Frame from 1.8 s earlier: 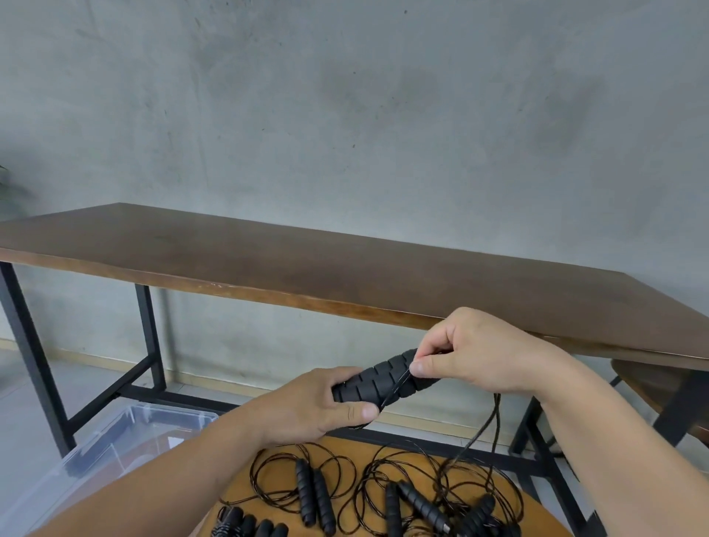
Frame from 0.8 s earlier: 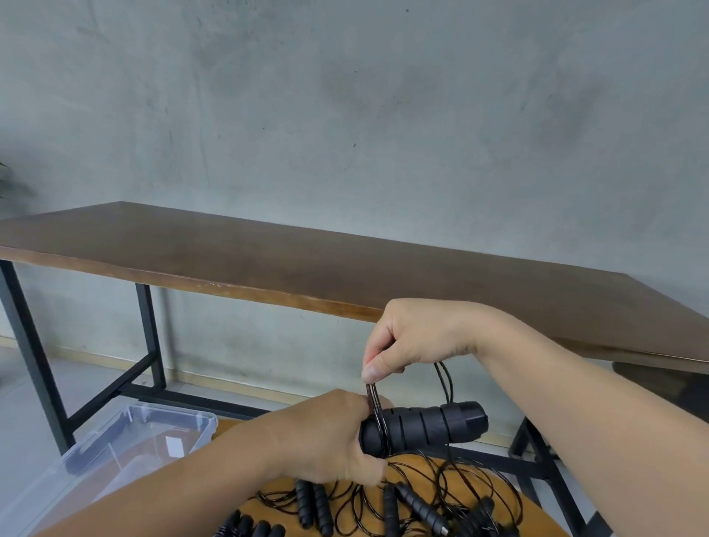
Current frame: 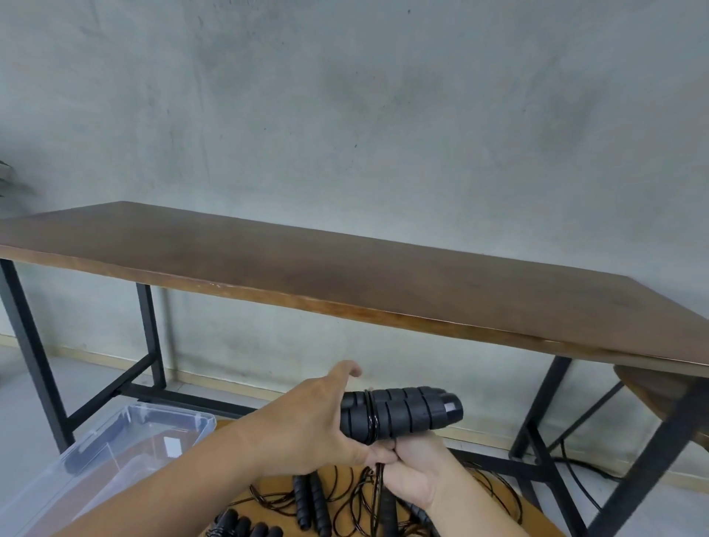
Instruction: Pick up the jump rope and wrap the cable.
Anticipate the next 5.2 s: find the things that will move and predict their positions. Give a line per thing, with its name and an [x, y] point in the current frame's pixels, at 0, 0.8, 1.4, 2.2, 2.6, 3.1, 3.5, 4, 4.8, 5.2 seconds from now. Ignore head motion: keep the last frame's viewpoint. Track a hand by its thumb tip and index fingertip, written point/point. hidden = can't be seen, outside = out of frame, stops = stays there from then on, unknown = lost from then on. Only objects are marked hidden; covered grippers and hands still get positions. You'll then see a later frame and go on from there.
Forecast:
black jump rope with foam handles: [384, 413] [353, 403] [384, 426] [369, 379] [354, 407] [373, 415] [369, 390] [369, 372] [381, 417] [389, 414]
left hand: [394, 456]/[374, 367] [331, 409]/[354, 375] [348, 436]/[375, 409] [348, 399]/[362, 367] [323, 411]/[342, 387] [349, 422]/[364, 412] [337, 417]/[369, 385] [340, 389]/[362, 370] [362, 415]/[380, 399] [357, 426]/[388, 404]
right hand: [363, 403]/[347, 402] [353, 413]/[359, 428] [356, 382]/[372, 381] [368, 405]/[344, 415] [364, 423]/[367, 448] [371, 378]/[375, 381] [377, 380]/[370, 380] [375, 392]/[352, 404] [384, 401]/[392, 399] [385, 380]/[393, 386]

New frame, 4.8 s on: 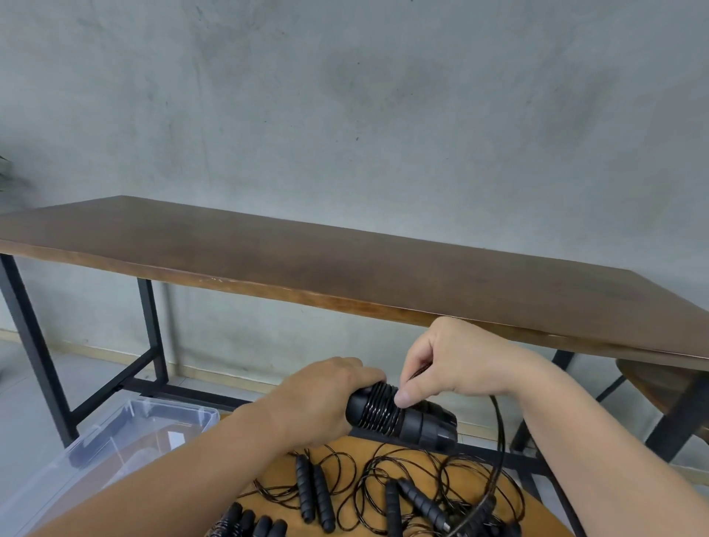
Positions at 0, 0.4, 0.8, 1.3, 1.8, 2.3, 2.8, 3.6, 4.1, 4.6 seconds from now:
black jump rope with foam handles: [387, 413] [395, 409] [395, 409] [397, 419] [404, 416] [403, 401] [388, 376] [385, 422] [388, 401] [379, 372]
left hand: [366, 411]/[385, 394] [362, 422]/[394, 400] [364, 421]/[402, 384] [389, 446]/[401, 389] [412, 462]/[430, 386] [396, 427]/[409, 387] [386, 395]/[397, 347] [381, 412]/[398, 387] [387, 425]/[413, 391] [372, 397]/[398, 352]
right hand: [390, 397]/[398, 395] [391, 376]/[398, 381] [401, 376]/[396, 402] [401, 390]/[396, 417] [415, 385]/[407, 411] [408, 374]/[403, 397] [403, 395]/[384, 403] [387, 398]/[398, 398] [407, 374]/[407, 386] [397, 393]/[374, 406]

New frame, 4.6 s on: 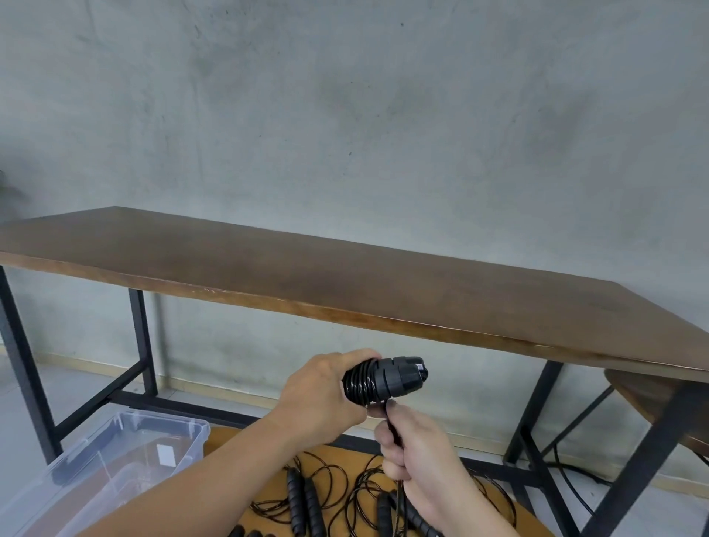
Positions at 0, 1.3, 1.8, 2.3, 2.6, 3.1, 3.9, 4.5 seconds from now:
black jump rope with foam handles: [369, 381] [379, 410] [384, 427] [380, 411] [372, 394] [367, 401] [379, 438] [374, 418]
left hand: [363, 405]/[387, 361] [367, 404]/[394, 371] [378, 429]/[405, 399] [366, 438]/[410, 373] [359, 421]/[396, 372] [354, 395]/[381, 352] [366, 448]/[410, 405] [365, 450]/[404, 390]
right hand: [387, 402]/[365, 415] [391, 408]/[390, 415] [394, 395]/[402, 394] [406, 402]/[404, 406] [397, 399]/[379, 408] [378, 433]/[381, 460] [394, 409]/[403, 406] [407, 386]/[403, 402]

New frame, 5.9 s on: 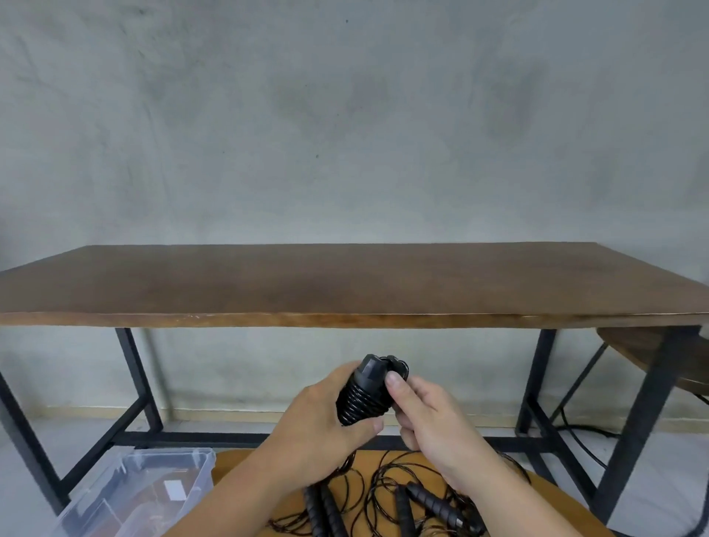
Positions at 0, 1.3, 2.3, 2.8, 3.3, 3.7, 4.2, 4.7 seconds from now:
black jump rope with foam handles: [361, 399] [358, 446] [364, 475] outside outside outside outside outside
left hand: [385, 416]/[381, 362] [374, 409]/[376, 412] [383, 429]/[383, 425] [367, 502]/[371, 497] [357, 530]/[354, 519] [345, 530]/[342, 521] [339, 525]/[338, 521] [337, 532]/[336, 521]
right hand: [390, 371]/[380, 401] [421, 397]/[418, 380] [397, 403]/[399, 384] [388, 497]/[394, 512] outside [368, 496]/[359, 474] [378, 506]/[371, 500] [360, 502]/[368, 482]

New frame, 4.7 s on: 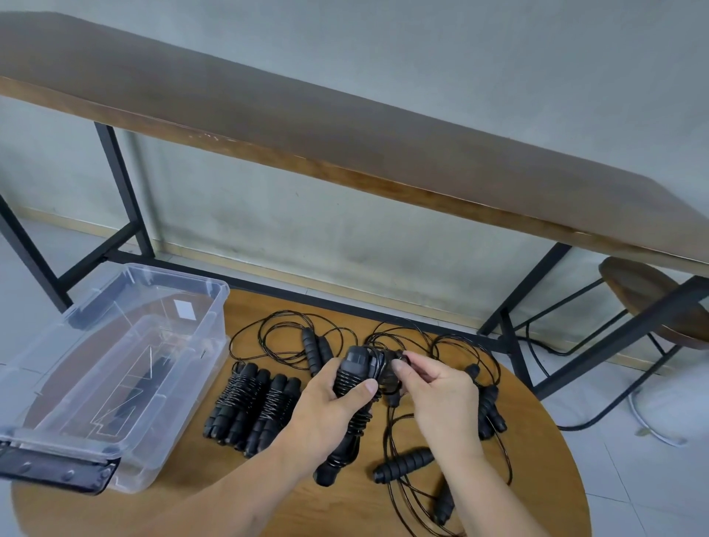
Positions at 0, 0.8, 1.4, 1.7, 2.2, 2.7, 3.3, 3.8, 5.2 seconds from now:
black jump rope with foam handles: [350, 412] [355, 423] [371, 407] [380, 411] [374, 412] [374, 412] [381, 416] [381, 420] [395, 400]
left hand: [374, 378]/[371, 369] [385, 397]/[378, 386] [390, 404]/[382, 386] [397, 407]/[384, 387] [399, 391]/[393, 377] [401, 391]/[394, 379] [405, 387]/[397, 379] [406, 389]/[402, 377] [422, 396]/[412, 385]
right hand: [398, 359]/[405, 345] [400, 385]/[399, 382] [396, 384]/[395, 378] [402, 395]/[392, 410] [416, 385]/[409, 375] [415, 385]/[408, 369] [413, 404]/[418, 372] [418, 393]/[418, 372] [423, 378]/[416, 354]

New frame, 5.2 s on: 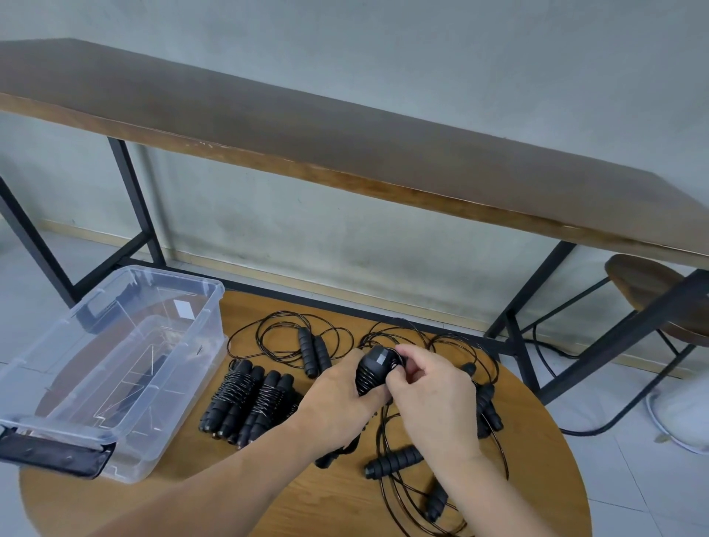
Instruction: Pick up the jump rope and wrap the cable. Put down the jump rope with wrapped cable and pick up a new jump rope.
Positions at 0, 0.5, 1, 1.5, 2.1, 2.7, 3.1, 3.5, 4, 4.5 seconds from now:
black jump rope with foam handles: [367, 385] [367, 382] [364, 377] [368, 377] [386, 375] [375, 372] [372, 366] [339, 393] [260, 386] [248, 390]
left hand: [393, 382]/[384, 372] [394, 383]/[383, 371] [387, 371]/[379, 355] [388, 380]/[377, 361] [391, 385]/[383, 356] [387, 380]/[376, 354] [388, 381]/[372, 341] [330, 372]/[331, 371] [253, 380]/[253, 373] [239, 386]/[234, 376]
right hand: [394, 365]/[388, 341] [397, 365]/[386, 352] [397, 356]/[400, 354] [382, 375]/[383, 364] [397, 375]/[410, 359] [411, 389]/[420, 374] [372, 347]/[385, 345] [363, 363]/[360, 357] [267, 376]/[273, 367] [259, 382]/[273, 373]

